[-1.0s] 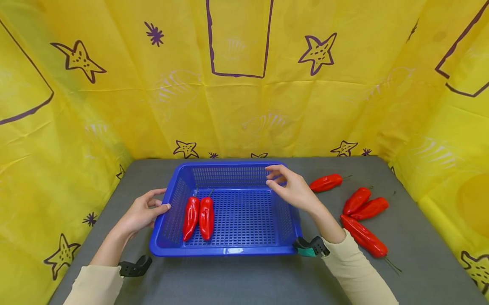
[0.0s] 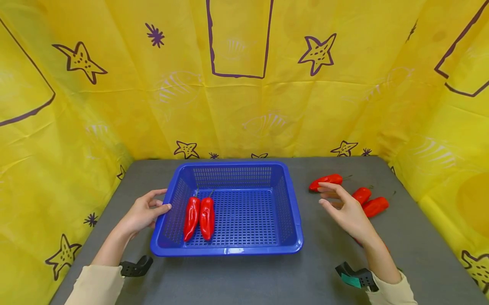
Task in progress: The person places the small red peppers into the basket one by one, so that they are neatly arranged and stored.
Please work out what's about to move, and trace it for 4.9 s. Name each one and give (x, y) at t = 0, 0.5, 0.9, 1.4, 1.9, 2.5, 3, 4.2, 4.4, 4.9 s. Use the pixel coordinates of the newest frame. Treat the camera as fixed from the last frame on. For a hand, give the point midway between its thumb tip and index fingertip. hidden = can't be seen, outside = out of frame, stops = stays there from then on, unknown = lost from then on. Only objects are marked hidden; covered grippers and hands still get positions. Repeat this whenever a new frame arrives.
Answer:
right hand: (318, 194) (349, 203) (363, 213) (364, 223) (364, 233) (364, 236) (364, 232) (377, 223) (384, 224) (390, 232)

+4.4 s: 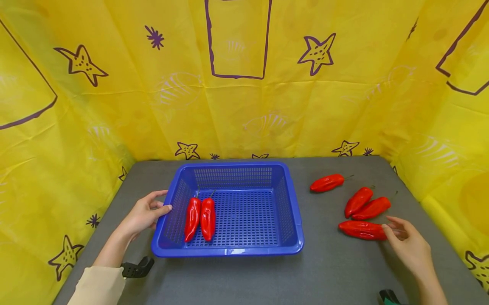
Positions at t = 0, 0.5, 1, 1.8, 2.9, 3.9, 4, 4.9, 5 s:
red pepper: (363, 230) (363, 230) (362, 229) (360, 228) (369, 240) (369, 239) (369, 239) (360, 225) (357, 223)
right hand: (386, 224) (392, 233) (385, 228) (376, 222) (379, 226) (376, 227) (376, 227) (363, 210) (360, 208)

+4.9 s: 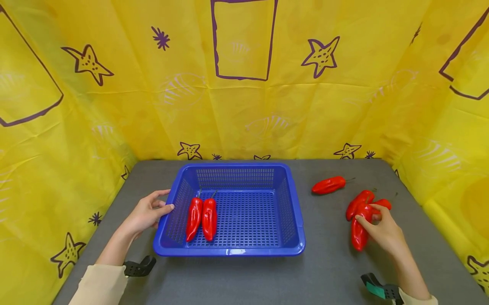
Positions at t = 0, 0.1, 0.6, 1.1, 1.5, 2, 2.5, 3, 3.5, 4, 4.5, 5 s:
red pepper: (361, 228) (358, 226) (346, 217) (333, 207) (321, 196) (303, 189) (279, 189) (266, 191) (252, 195) (242, 199) (236, 204) (231, 209)
right hand: (365, 213) (362, 211) (348, 203) (334, 191) (321, 180) (300, 173) (276, 173) (260, 176) (245, 181) (234, 186) (228, 192) (224, 198)

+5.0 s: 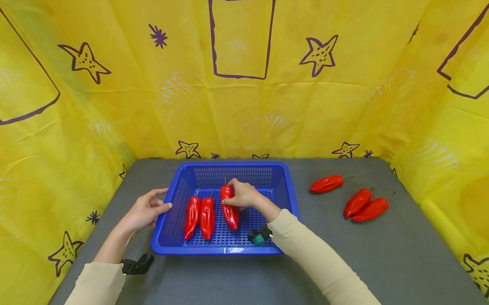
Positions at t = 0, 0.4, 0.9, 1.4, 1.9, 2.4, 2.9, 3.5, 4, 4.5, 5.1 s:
red pepper: (229, 208) (226, 212) (225, 215) (223, 217) stops
right hand: (222, 196) (219, 200) (218, 204) (216, 206) (216, 207) (216, 208) (221, 199) (224, 191) (231, 182) (251, 169) (283, 159)

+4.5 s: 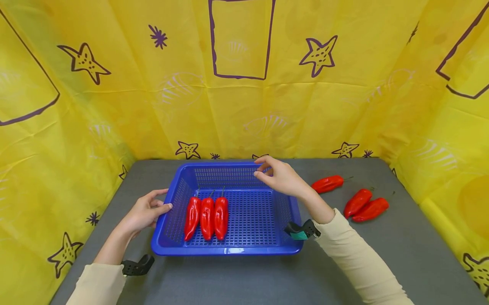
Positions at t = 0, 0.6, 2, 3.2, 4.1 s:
right hand: (252, 169) (283, 159) (333, 172) (334, 179) (332, 177)

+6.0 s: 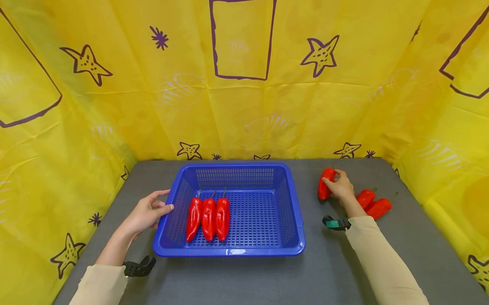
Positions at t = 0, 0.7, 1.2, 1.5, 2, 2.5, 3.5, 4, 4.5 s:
red pepper: (325, 184) (323, 181) (319, 175) (315, 173) (305, 169) (291, 169) (268, 175) (260, 181) (254, 185)
right hand: (330, 175) (326, 171) (321, 164) (317, 161) (306, 157) (291, 156) (266, 162) (257, 167) (250, 172)

